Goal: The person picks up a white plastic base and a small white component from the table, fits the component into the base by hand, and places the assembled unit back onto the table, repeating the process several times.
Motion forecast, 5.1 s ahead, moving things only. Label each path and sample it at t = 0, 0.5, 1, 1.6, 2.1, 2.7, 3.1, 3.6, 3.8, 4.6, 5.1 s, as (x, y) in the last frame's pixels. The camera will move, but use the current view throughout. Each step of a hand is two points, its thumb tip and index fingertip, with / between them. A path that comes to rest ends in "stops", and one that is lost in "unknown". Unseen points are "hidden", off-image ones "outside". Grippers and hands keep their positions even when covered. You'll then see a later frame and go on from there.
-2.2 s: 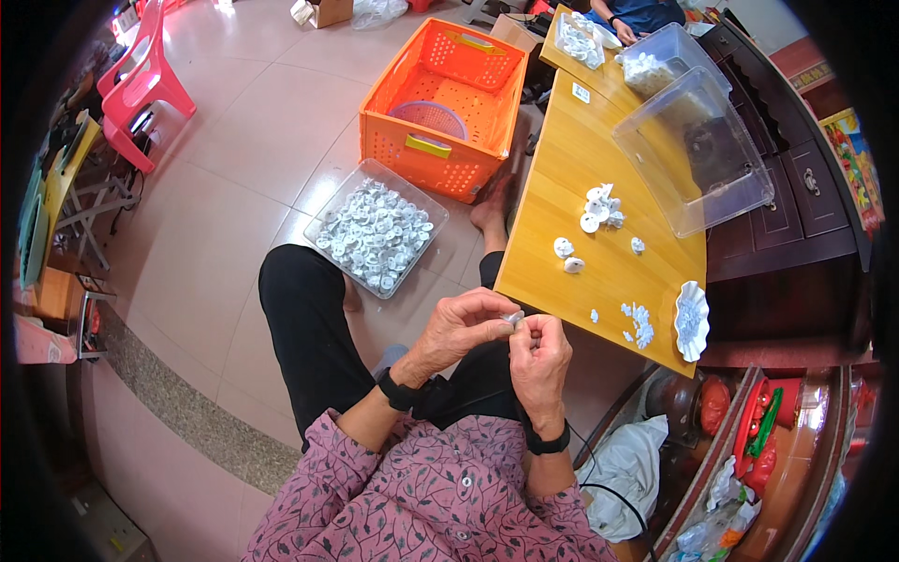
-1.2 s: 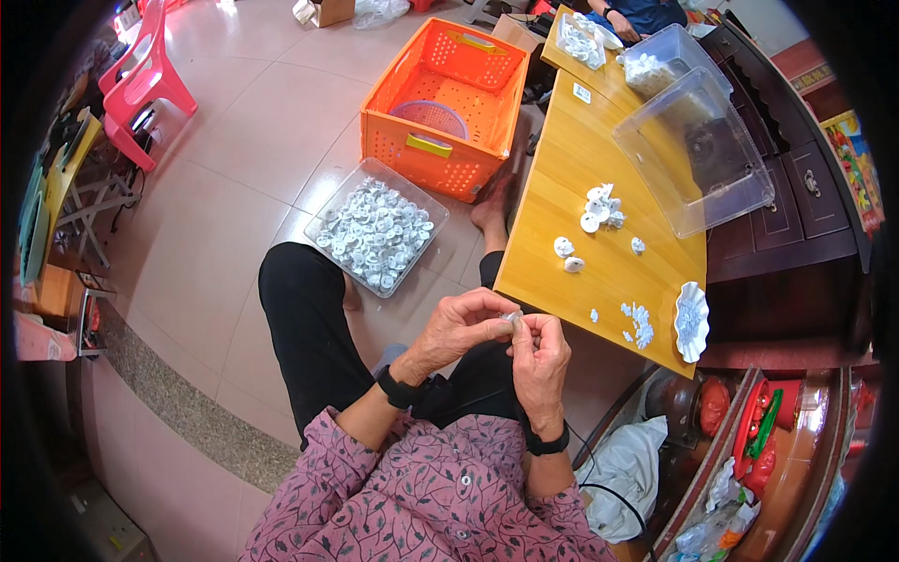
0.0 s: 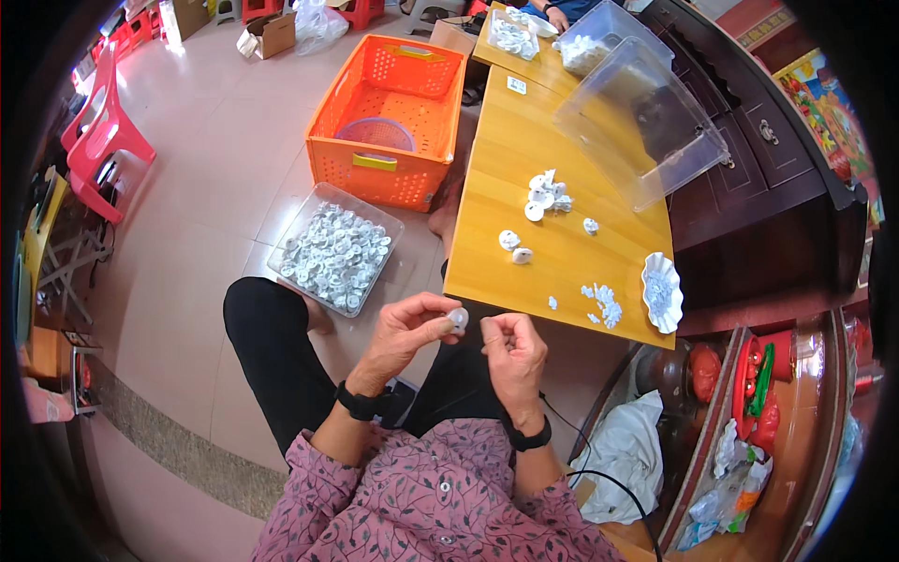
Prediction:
round white plastic base: (458, 319) (344, 248) hidden hidden hidden hidden hidden hidden hidden hidden hidden
round white plastic base: (521, 256) (521, 256) (521, 256) (521, 256) (521, 256) (521, 256) (521, 256) (519, 264) (528, 281) (523, 310) (515, 312)
small white plastic component: hidden hidden hidden (558, 297) (551, 305) (535, 304) (537, 304) (540, 305) (542, 307) (535, 313) hidden
left hand: (450, 322)/(458, 308) (345, 249)/(342, 240) (401, 277)/(400, 271) (467, 311)/(470, 304) (518, 310)/(519, 298) (531, 294)/(528, 306) (531, 297)/(524, 307) (512, 271)/(515, 257) (522, 284)/(519, 280) (517, 321)/(519, 296) (504, 321)/(510, 296)
right hand: (488, 322)/(493, 326) (561, 308)/(567, 303) (560, 305)/(564, 304) (563, 301)/(565, 302) (556, 311)/(553, 310) (544, 311)/(542, 305) (537, 309)/(535, 309) (545, 310)/(539, 312) (544, 312)/(541, 311) (542, 313)/(540, 309) (531, 320)/(534, 318)

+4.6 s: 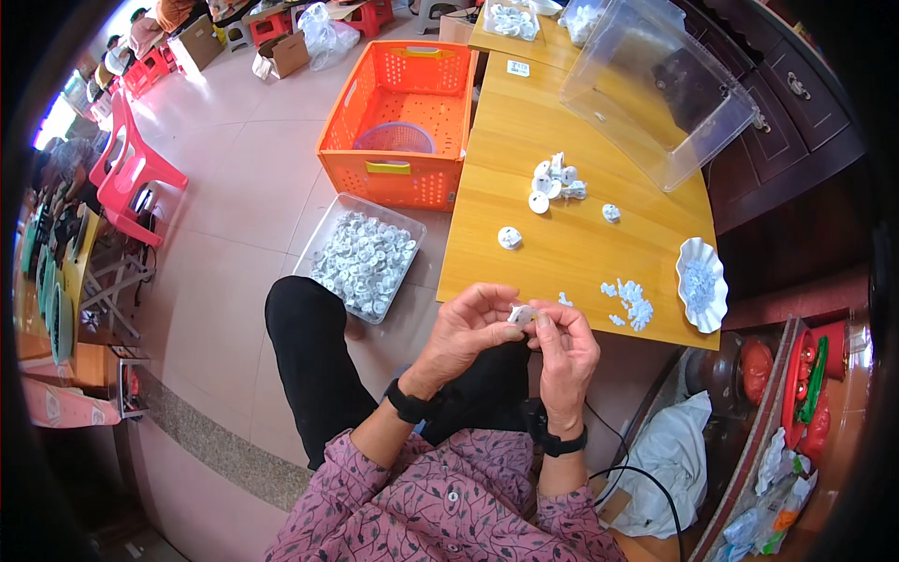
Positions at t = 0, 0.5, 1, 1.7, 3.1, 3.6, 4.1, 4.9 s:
round white plastic base: (521, 315) (510, 319) (508, 320) (507, 320) (492, 321) (492, 321) (492, 322) hidden
left hand: (514, 328)/(517, 299) (498, 329)/(509, 299) (497, 330)/(507, 302) (497, 330)/(508, 302) (490, 335)/(499, 307) (490, 333)/(498, 307) (486, 331)/(496, 309) (331, 243)/(331, 241)
right hand: (542, 318)/(541, 313) (527, 327)/(532, 324) (521, 331)/(529, 326) (521, 332)/(530, 329) (504, 333)/(512, 328) (504, 330)/(511, 326) (500, 330)/(508, 329) (558, 333)/(561, 331)

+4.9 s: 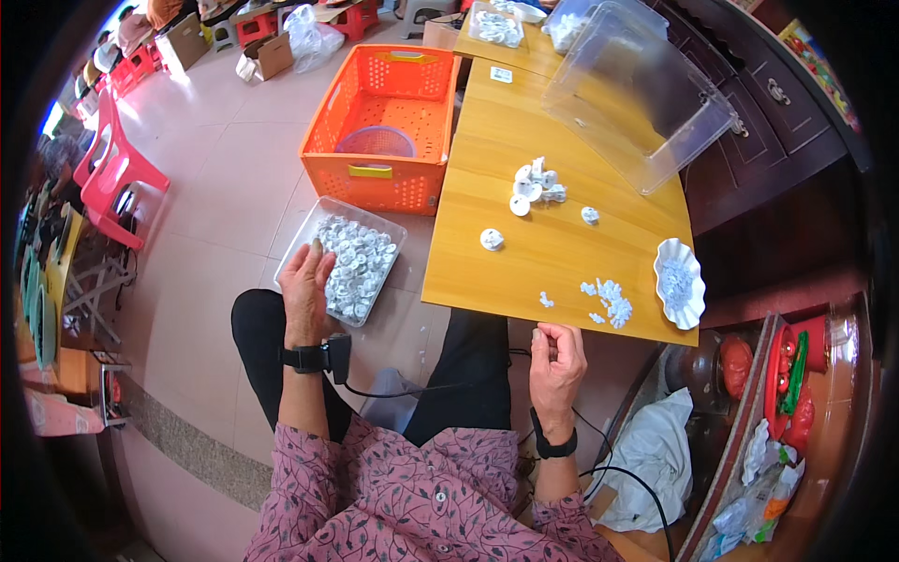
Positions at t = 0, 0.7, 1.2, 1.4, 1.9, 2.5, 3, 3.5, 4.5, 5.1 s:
round white plastic base: (492, 239) (492, 239) hidden hidden hidden hidden (490, 267) (491, 279) (486, 321) (485, 327)
small white plastic component: (544, 296) (545, 297) (546, 297) (538, 297) (517, 297) (515, 306) (519, 310) (523, 315) (497, 328) hidden
left hand: (317, 245)/(316, 243) (476, 257)/(472, 239) (492, 263)/(494, 252) (488, 268)/(489, 260) (483, 272)/(486, 263) (485, 273)/(485, 265) (486, 277)/(489, 258) (485, 282)/(488, 266) (466, 314)/(485, 302) (470, 319)/(485, 308)
right hand: (541, 332)/(544, 330) (549, 300)/(554, 295) (555, 297)/(558, 294) (546, 300)/(546, 294) (527, 310)/(531, 297) (509, 322)/(517, 308) (518, 318)/(518, 316) (523, 318)/(527, 312) (500, 330)/(503, 331) (499, 331)/(505, 334)

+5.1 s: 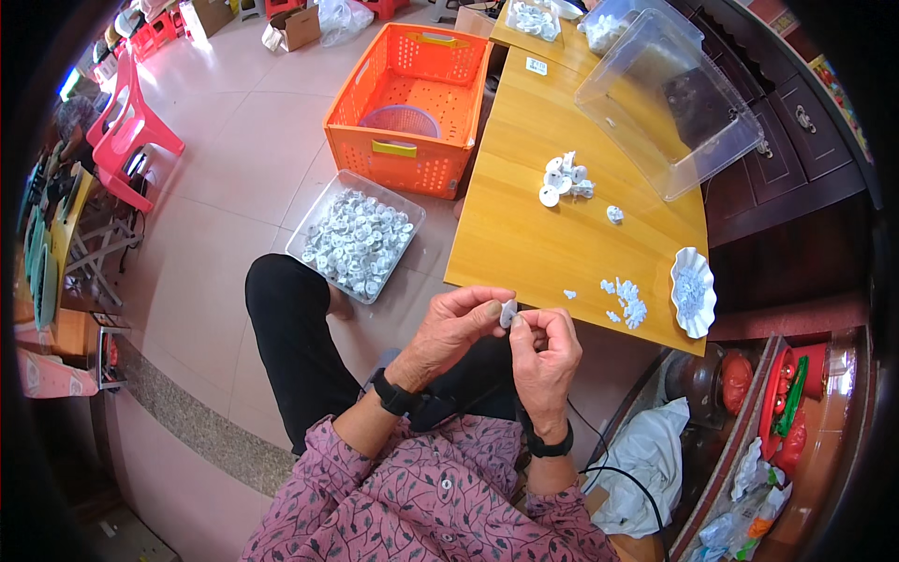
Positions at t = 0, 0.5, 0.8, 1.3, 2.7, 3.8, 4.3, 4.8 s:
round white plastic base: (507, 313) (502, 318) (500, 317) (498, 316) (490, 319) (493, 316) stops
right hand: (520, 319)/(526, 322) (512, 319)/(521, 322) (508, 320)/(517, 323) (507, 318)/(511, 318) (494, 325)/(500, 324) (508, 324)/(511, 317) stops

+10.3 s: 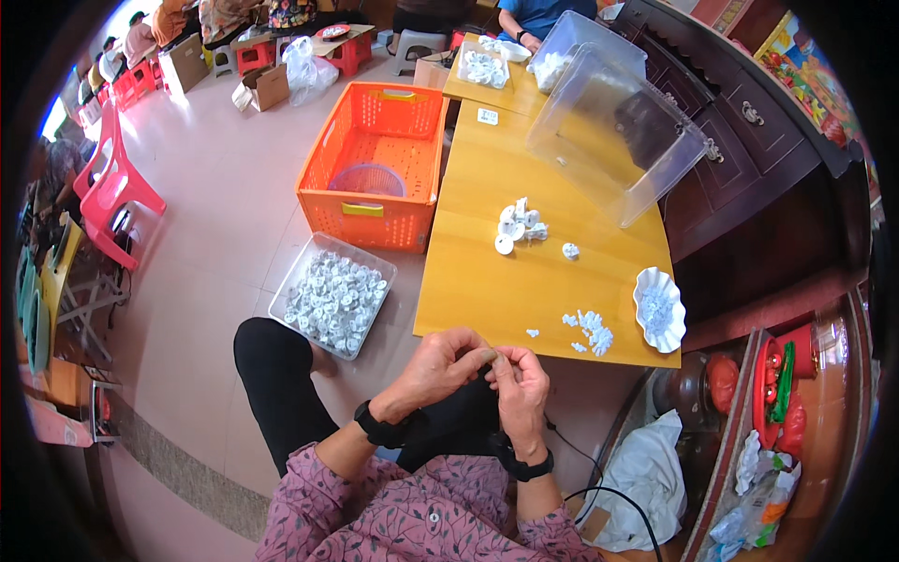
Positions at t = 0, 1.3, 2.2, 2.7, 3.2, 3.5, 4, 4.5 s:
pile of white plastic bases: (520, 225) (522, 273) (490, 289) stops
round white plastic base: hidden hidden (459, 306) (455, 329) (451, 355) (448, 364) (457, 368) (460, 375)
left hand: (490, 350)/(486, 356) (516, 297)/(535, 259) (462, 303)/(452, 264) (458, 317)/(456, 304) (452, 351)/(458, 343) (437, 359)/(450, 338) (447, 369)/(462, 345) (454, 381)/(465, 355)
right hand: (497, 355)/(495, 354) (542, 281)/(539, 274) (529, 318)/(535, 314) (511, 350)/(512, 350) (489, 366)/(489, 366) (479, 367)/(481, 367) (467, 370)/(475, 368) (472, 378)/(481, 378)

